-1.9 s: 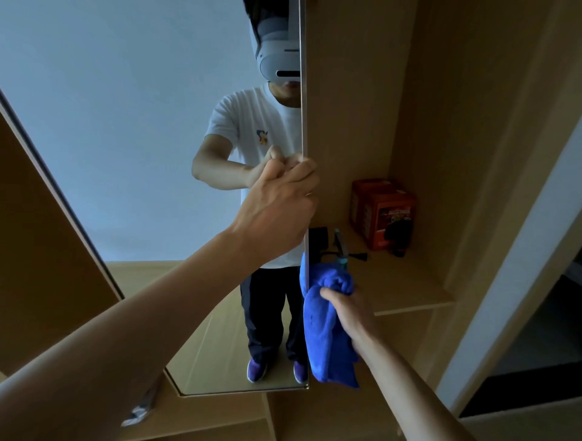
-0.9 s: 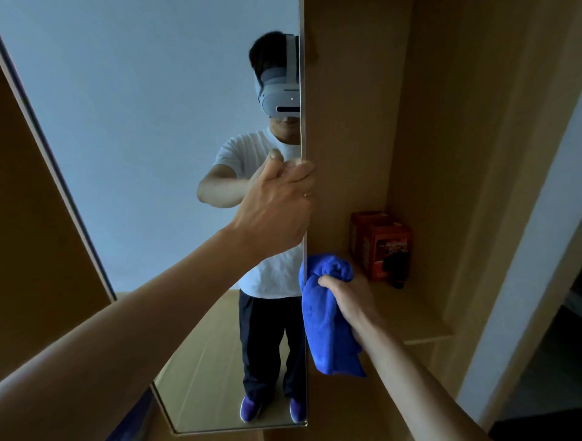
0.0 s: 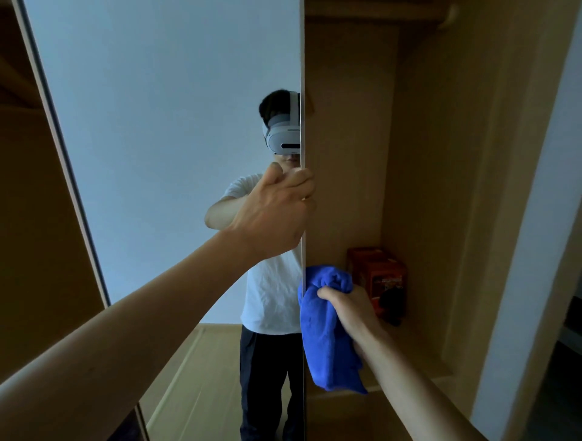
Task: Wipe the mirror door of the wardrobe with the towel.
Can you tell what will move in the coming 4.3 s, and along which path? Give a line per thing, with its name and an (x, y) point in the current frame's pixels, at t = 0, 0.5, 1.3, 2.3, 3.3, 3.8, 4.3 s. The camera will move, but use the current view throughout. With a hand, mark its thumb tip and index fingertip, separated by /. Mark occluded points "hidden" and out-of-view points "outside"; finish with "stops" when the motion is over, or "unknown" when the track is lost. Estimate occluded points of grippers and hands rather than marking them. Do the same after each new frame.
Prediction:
blue towel: (326, 329) (323, 263) (325, 228) (324, 184) (326, 99) (331, 147) (331, 42)
left hand: (297, 209)/(296, 217) (301, 209)/(311, 200) (298, 168)/(315, 163) (297, 110)/(313, 109) (300, 27)/(315, 9) (291, 1)/outside outside
right hand: (316, 294)/(322, 303) (319, 223)/(318, 228) (323, 189)/(324, 195) (319, 146)/(320, 151) (319, 55)/(319, 57) (323, 109)/(328, 111) outside

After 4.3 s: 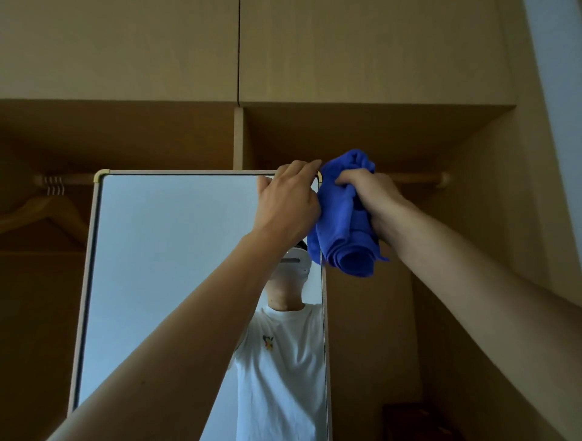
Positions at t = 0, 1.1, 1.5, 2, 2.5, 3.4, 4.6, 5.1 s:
blue towel: (346, 216) (353, 184) (335, 181) (259, 184) (162, 188) (135, 206) outside outside
left hand: (306, 180)/(315, 156) (248, 168)/(255, 161) (174, 167)/(179, 178) (132, 165)/(150, 170) (89, 179)/(110, 153) (73, 271)/(97, 270) (48, 410)/(89, 416) outside
right hand: (333, 184)/(335, 183) (322, 158)/(331, 161) (299, 157)/(308, 155) (221, 154)/(235, 151) (116, 159)/(127, 143) (114, 232)/(90, 190) outside/(79, 421) outside

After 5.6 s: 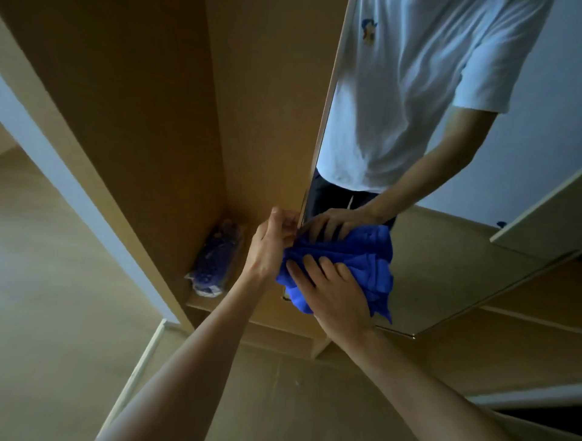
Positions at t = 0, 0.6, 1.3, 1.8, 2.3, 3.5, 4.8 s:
blue towel: (341, 277) (325, 323) (367, 319) (503, 243) outside hidden outside
left hand: (276, 207)/(302, 224) (277, 248)/(294, 256) (309, 311)/(315, 304) (442, 246)/(454, 198) outside unknown
right hand: (311, 287)/(297, 261) (302, 338)/(289, 321) (356, 327)/(340, 296) (461, 250)/(454, 209) outside unknown

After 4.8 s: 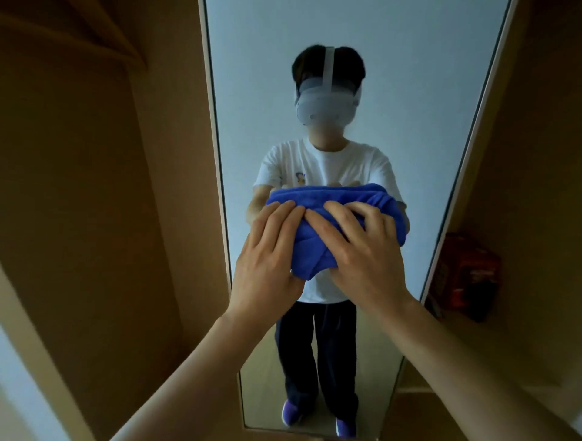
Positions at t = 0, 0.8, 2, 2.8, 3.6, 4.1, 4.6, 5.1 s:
blue towel: (327, 227) (325, 400) (357, 432) (431, 266) outside outside outside outside
left hand: (301, 257)/(293, 213) (303, 427)/(303, 383) outside/(344, 412) (397, 288)/(410, 242) (440, 47)/outside outside outside (441, 9)/outside
right hand: (332, 239)/(317, 209) (326, 406)/(315, 383) outside/(350, 412) (445, 288)/(428, 239) (501, 31)/outside outside outside (464, 5)/outside

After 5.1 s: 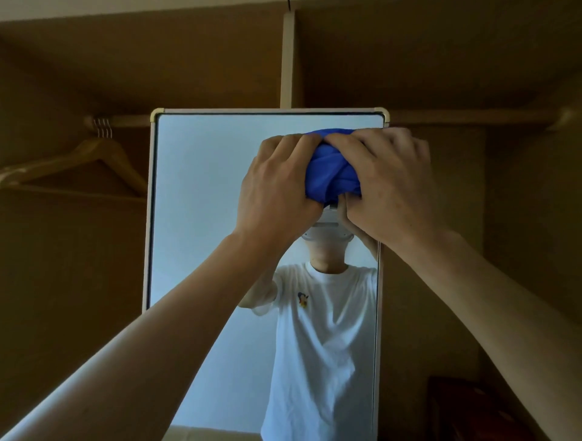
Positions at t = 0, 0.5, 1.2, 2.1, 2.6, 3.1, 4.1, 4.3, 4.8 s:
blue towel: (335, 166) (333, 226) (329, 341) outside outside outside outside outside outside
left hand: (325, 193)/(317, 142) (322, 246)/(312, 209) (315, 356)/(298, 321) outside outside outside outside outside outside
right hand: (348, 189)/(339, 134) (343, 248)/(335, 200) (331, 359)/(331, 314) outside outside outside outside outside outside

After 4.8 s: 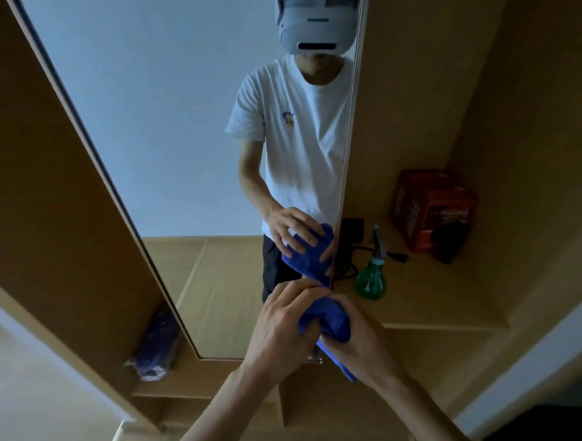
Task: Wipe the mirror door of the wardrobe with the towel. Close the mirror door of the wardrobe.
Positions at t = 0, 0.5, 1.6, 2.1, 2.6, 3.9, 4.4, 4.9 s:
blue towel: (326, 320) (334, 243) (312, 224) (314, 227) (310, 250) (228, 354) (178, 379) (150, 376)
wardrobe mirror door: (223, 123) (223, 123) (223, 123) (215, 93) (205, 95) (142, 147) (88, 168) (64, 174)
left hand: (315, 320)/(327, 292) (323, 232)/(311, 183) unknown
right hand: (316, 335)/(320, 307) (327, 254)/(335, 227) (306, 216)/(317, 196) (306, 218)/(320, 192) (299, 242)/(329, 201) (227, 343)/(234, 295) (160, 375)/(186, 327) (140, 360)/(155, 313)

